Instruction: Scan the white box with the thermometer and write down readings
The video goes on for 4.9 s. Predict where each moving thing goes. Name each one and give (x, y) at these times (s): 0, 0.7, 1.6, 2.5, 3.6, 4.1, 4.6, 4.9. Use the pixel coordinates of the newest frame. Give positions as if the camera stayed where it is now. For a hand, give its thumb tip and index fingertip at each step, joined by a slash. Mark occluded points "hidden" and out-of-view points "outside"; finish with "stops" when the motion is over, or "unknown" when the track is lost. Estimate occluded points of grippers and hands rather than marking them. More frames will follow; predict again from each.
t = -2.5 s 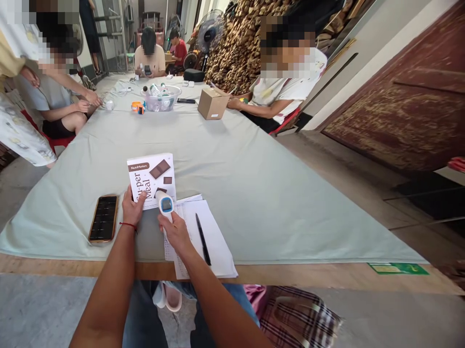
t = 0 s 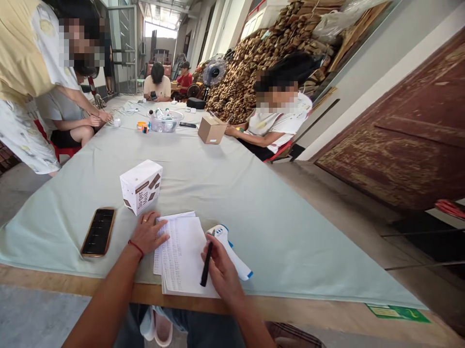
left hand: (167, 236)/(167, 222) (169, 241)/(168, 220) (174, 251)/(170, 223) unknown
right hand: (204, 251)/(204, 237) (191, 252)/(190, 252) (188, 254)/(188, 256) (188, 254)/(188, 257) (191, 254)/(190, 256) (191, 253)/(191, 255) (191, 254)/(191, 256) (195, 249)/(193, 248)

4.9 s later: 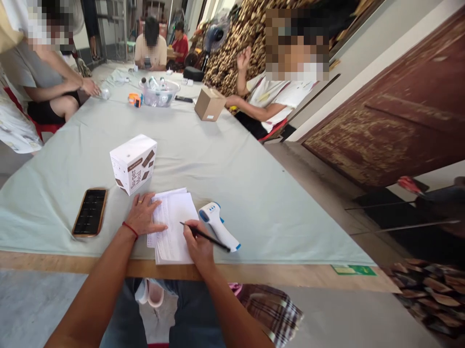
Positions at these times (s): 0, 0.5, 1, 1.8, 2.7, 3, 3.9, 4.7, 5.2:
white Super Meal box: (134, 164) (134, 167) (134, 169) (147, 177) (147, 176) (147, 176) (140, 167) stops
white and blue infrared thermometer: (217, 224) (217, 224) (210, 212) (158, 202) (158, 201) (160, 202) (210, 221) (207, 214) (211, 219)
black pen: (206, 237) (184, 232) (184, 232) (184, 232) (184, 232) (184, 232) (184, 232) (184, 232) (184, 222)
right hand: (187, 227)/(184, 227) (199, 222)/(188, 211) (205, 218)/(207, 215) (152, 208)/(154, 216) (152, 208)/(154, 216) (153, 208)/(155, 216) (206, 229)/(201, 223) (205, 220)/(211, 213) (184, 227)/(180, 218)

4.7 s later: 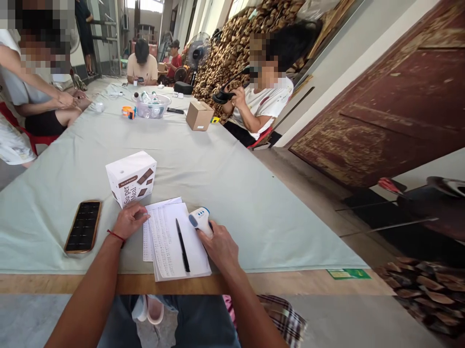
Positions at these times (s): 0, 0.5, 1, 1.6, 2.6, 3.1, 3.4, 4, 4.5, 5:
black pen: (182, 246) (179, 233) (191, 250) (187, 245) (186, 247) (187, 247) (187, 246) (189, 247) stops
left hand: (149, 215)/(146, 215) (150, 217)/(153, 213) (154, 234)/(155, 213) (160, 241)/(157, 214) stops
right hand: (202, 229)/(207, 221) (181, 237)/(177, 228) (185, 234)/(184, 227) (172, 240)/(172, 241) stops

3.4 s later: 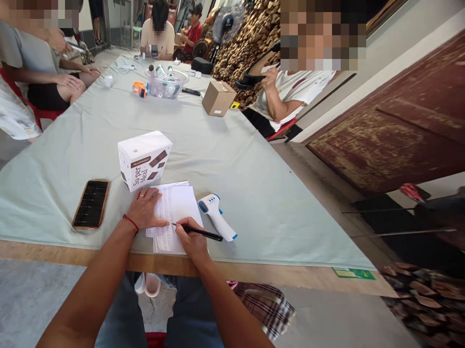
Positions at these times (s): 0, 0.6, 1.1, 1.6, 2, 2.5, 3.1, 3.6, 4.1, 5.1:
white Super Meal box: (144, 160) (144, 160) (144, 160) (144, 160) (144, 160) (144, 160) (142, 161) (154, 172) stops
white and blue infrared thermometer: (216, 216) (216, 216) (216, 216) (216, 216) (216, 216) (216, 216) (210, 208) (190, 187) (171, 173) (173, 173)
black pen: (198, 231) (200, 231) (199, 231) (201, 231) (200, 231) (199, 233) (181, 238) stops
left hand: (166, 225)/(164, 198) (166, 225)/(163, 198) (166, 225)/(163, 198) (166, 225)/(164, 198) (166, 225)/(163, 198) (159, 201)/(154, 195) (139, 183)/(118, 168) (139, 184)/(132, 171) (141, 184)/(138, 175) (144, 186)/(138, 175)
right hand: (178, 226)/(178, 228) (180, 225)/(179, 228) (179, 225)/(178, 228) (181, 225)/(180, 228) (180, 225)/(179, 228) (190, 217)/(182, 209) (209, 219)/(216, 211) (180, 199)/(181, 211) (164, 181)/(166, 195) (163, 183)/(166, 196)

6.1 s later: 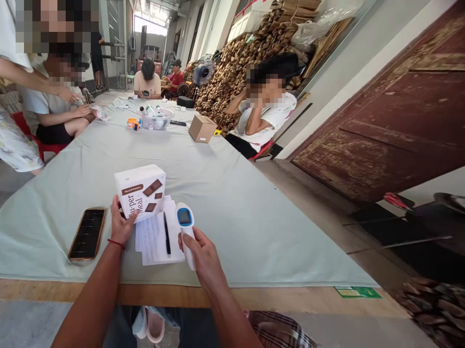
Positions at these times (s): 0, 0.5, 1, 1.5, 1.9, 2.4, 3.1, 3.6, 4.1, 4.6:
white Super Meal box: (141, 193) (128, 186) (122, 182) (124, 185) stops
white and blue infrared thermometer: (186, 222) (205, 233) (212, 238) stops
black pen: (166, 233) (166, 233) (166, 233) (202, 232) (232, 257) (207, 255) (199, 253) (189, 252) stops
stack of white paper sheets: (160, 234) (160, 234) (160, 234) (164, 226) (174, 248) (168, 244) stops
left hand: (137, 210)/(119, 194) (129, 205)/(114, 194) (127, 208)/(106, 198) (157, 212)/(148, 200) (166, 229)/(157, 213) (164, 238)/(158, 222) (160, 249)/(161, 229) (160, 250)/(162, 229) unknown
right hand: (182, 233)/(182, 238) (202, 243)/(203, 233) (174, 231)/(177, 224) (192, 239)/(186, 227) (211, 244)/(205, 235) (184, 244)/(186, 244) (177, 247)/(178, 250) (172, 251)/(172, 253) stops

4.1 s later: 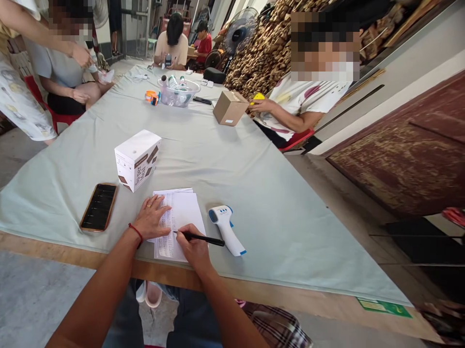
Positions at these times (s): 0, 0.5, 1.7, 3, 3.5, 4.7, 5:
white Super Meal box: (137, 159) (137, 159) (137, 159) (143, 155) (161, 181) stops
white and blue infrared thermometer: (225, 227) (225, 227) (225, 227) (223, 214) (207, 214) (171, 212) (171, 212)
black pen: (200, 238) (201, 237) (203, 238) (191, 227) stops
right hand: (180, 233)/(180, 235) (181, 233)/(181, 236) (183, 233)/(182, 235) (212, 219)/(215, 215) (187, 217)/(183, 228) (160, 215)/(160, 226) (159, 218)/(160, 224)

